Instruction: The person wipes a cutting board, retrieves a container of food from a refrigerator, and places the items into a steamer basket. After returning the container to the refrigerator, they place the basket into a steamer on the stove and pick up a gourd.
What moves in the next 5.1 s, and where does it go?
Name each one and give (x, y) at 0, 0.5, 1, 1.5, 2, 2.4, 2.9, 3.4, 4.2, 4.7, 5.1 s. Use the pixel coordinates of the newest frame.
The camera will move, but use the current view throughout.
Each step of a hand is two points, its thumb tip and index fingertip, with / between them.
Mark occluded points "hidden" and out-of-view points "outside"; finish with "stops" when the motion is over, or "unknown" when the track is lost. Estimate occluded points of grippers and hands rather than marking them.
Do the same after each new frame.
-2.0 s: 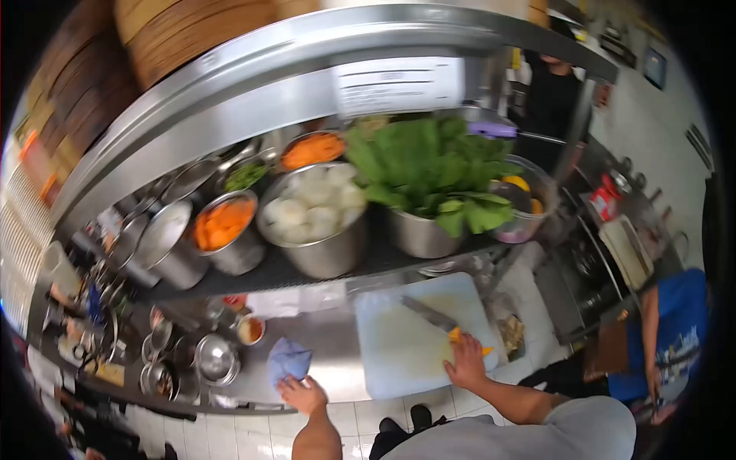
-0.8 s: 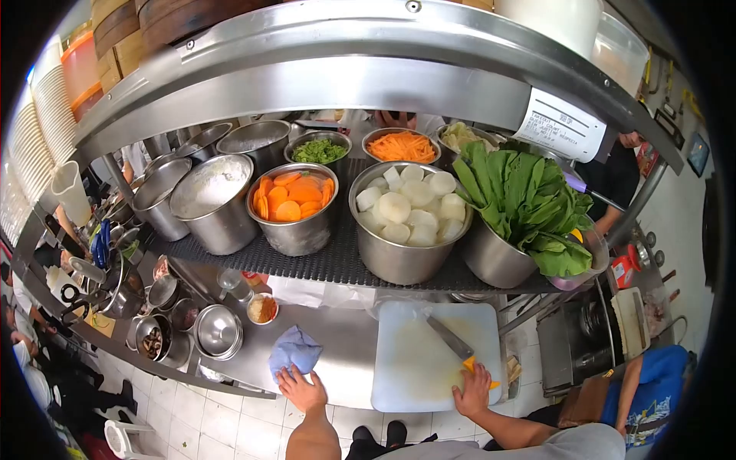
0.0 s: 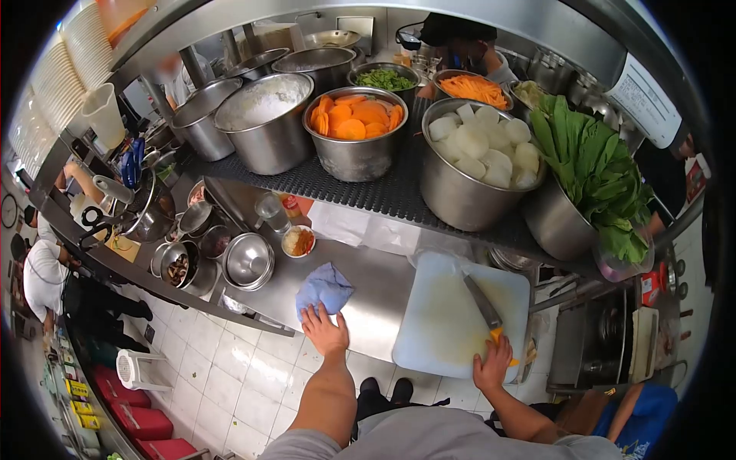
light blue cleaning cloth: (324, 290) (324, 290) (324, 290) (324, 290) (324, 290) (324, 290) (324, 290) (327, 287) (360, 330) (372, 299) (371, 300)
left hand: (338, 313)/(319, 303) (338, 314)/(319, 303) (338, 314)/(319, 306) (374, 75)/(362, 68) (372, 90)/(356, 77) (340, 108)/(319, 112) (279, 386)/(269, 379) (327, 307)/(313, 297) (342, 354)/(346, 341) (297, 441)/(297, 440) (301, 456)/(302, 457)
right hand: (478, 358)/(490, 342) (478, 358)/(492, 341) (479, 359)/(493, 343) (483, 360)/(495, 347) (484, 361)/(496, 347) (484, 361)/(495, 349) (482, 360)/(492, 347) (480, 359)/(493, 342) (347, 352)/(342, 330) (346, 321)/(350, 305) (348, 321)/(352, 305)

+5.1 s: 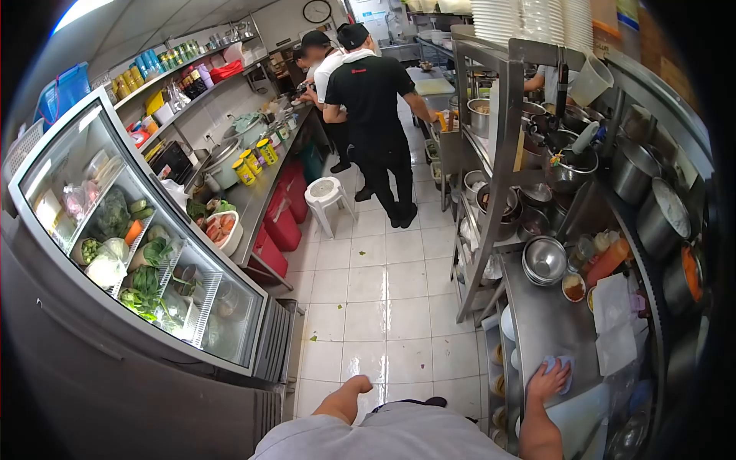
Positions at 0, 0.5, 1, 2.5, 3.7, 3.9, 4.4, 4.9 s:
light blue cleaning cloth: (558, 371) (557, 372) (558, 371) (556, 372) (497, 369) (551, 352) (556, 360) (556, 360)
left hand: (371, 386)/(367, 386) (398, 366)/(396, 364) (392, 372)/(388, 371) (391, 378)/(387, 376) (464, 364)/(471, 367) (400, 381)/(397, 378) (359, 402)/(355, 401) (333, 389)/(332, 393)
right hand: (548, 366)/(560, 361) (548, 366)/(561, 361) (548, 366)/(560, 361) (546, 365)/(559, 361) (495, 366)/(504, 356) (546, 357)/(558, 348) (513, 365)/(525, 354) (485, 315)/(494, 307)

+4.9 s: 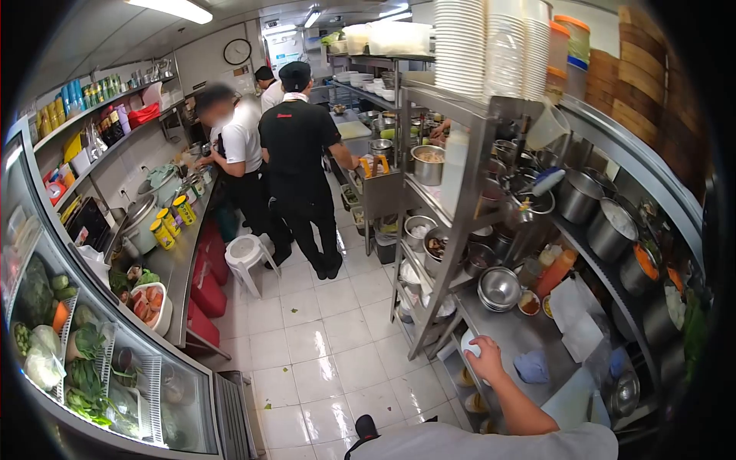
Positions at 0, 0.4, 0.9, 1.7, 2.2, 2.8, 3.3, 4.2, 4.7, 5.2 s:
light blue cleaning cloth: (532, 367) (532, 367) (532, 367) (532, 367) (532, 367) (542, 366) (587, 407) outside (548, 444) (549, 398)
chef's knife with orange handle: (591, 411) (591, 411) (591, 411) (591, 411) (591, 411) (588, 428) outside outside (589, 448) (556, 404)
left hand: (322, 458)/outside (285, 436)/(285, 440) (294, 407)/(294, 409) (312, 393)/(312, 392) (311, 376)/(311, 377) (546, 376)/(547, 358) (588, 414)/(596, 406) outside (552, 441)/(558, 440) (556, 382)/(557, 381)
right hand: (467, 354)/(472, 344) (432, 310)/(443, 293) (432, 245)/(471, 240) (435, 368)/(463, 353) (471, 408)/(496, 398) (572, 457)/(578, 456) outside outside outside (548, 441)/(554, 436)

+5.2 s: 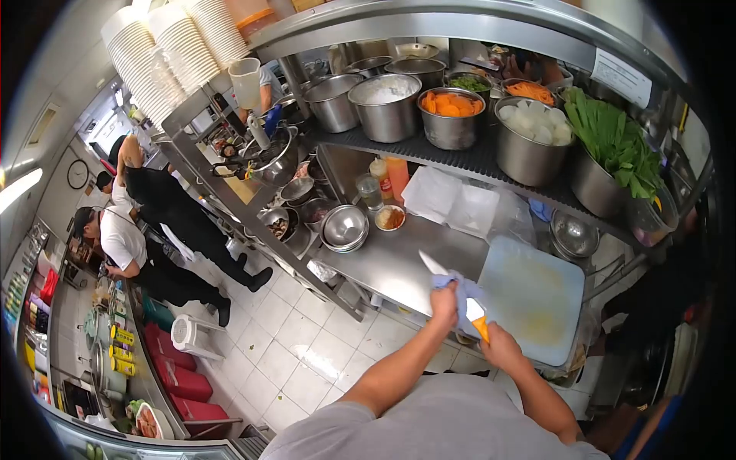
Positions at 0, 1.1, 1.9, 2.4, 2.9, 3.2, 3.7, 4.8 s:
light blue cleaning cloth: (460, 298) (397, 259) stops
chef's knife with orange handle: (467, 302) (535, 297) stops
left hand: (454, 280)/(456, 278) (308, 450)/(308, 451) (231, 352)/(233, 355) (224, 355)/(222, 356) (226, 398)/(233, 407) (177, 327)/(179, 331) (224, 384)/(228, 391) (232, 378)/(235, 381)
right hand: (486, 343)/(491, 334) (465, 322)/(466, 320) (384, 342)/(387, 337) (189, 293)/(186, 307) (295, 301)/(301, 299) (253, 298)/(258, 298) (255, 295)/(260, 296) (275, 307)/(281, 306)

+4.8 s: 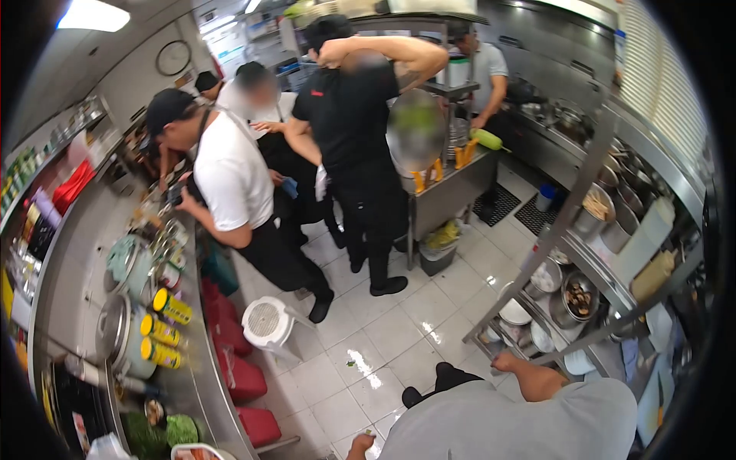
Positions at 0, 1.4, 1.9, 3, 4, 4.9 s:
left hand: (376, 435)/(373, 436) outside (435, 442)/(427, 443) (387, 450)/(384, 454) (391, 456)/(388, 459) (404, 451)/(398, 454)
right hand: (490, 367)/(492, 366) (549, 406)/(550, 408) (540, 391)/(538, 392) (488, 360)/(487, 361) (490, 367)/(492, 367) (502, 373)/(502, 374)

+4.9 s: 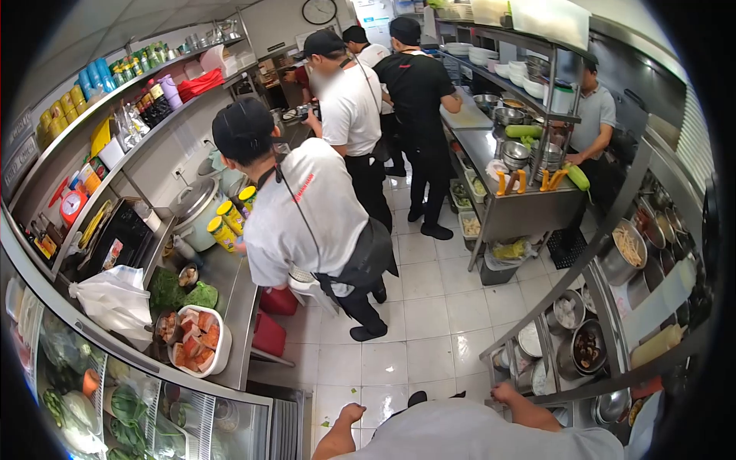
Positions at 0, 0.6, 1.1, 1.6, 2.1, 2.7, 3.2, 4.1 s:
left hand: (367, 408)/(361, 409) (385, 432)/(378, 433) (390, 442)/(382, 442) (389, 435)/(382, 436) (367, 423)/(365, 427) (330, 408)/(329, 412) (319, 390)/(318, 395) (345, 347)/(344, 349)
right hand: (490, 391)/(489, 393) (503, 411)/(504, 415) (505, 410)/(505, 414) (506, 414)/(507, 418) (502, 411)/(504, 412) (456, 378)/(460, 375) (442, 372)/(447, 371) (628, 172)/(639, 172)

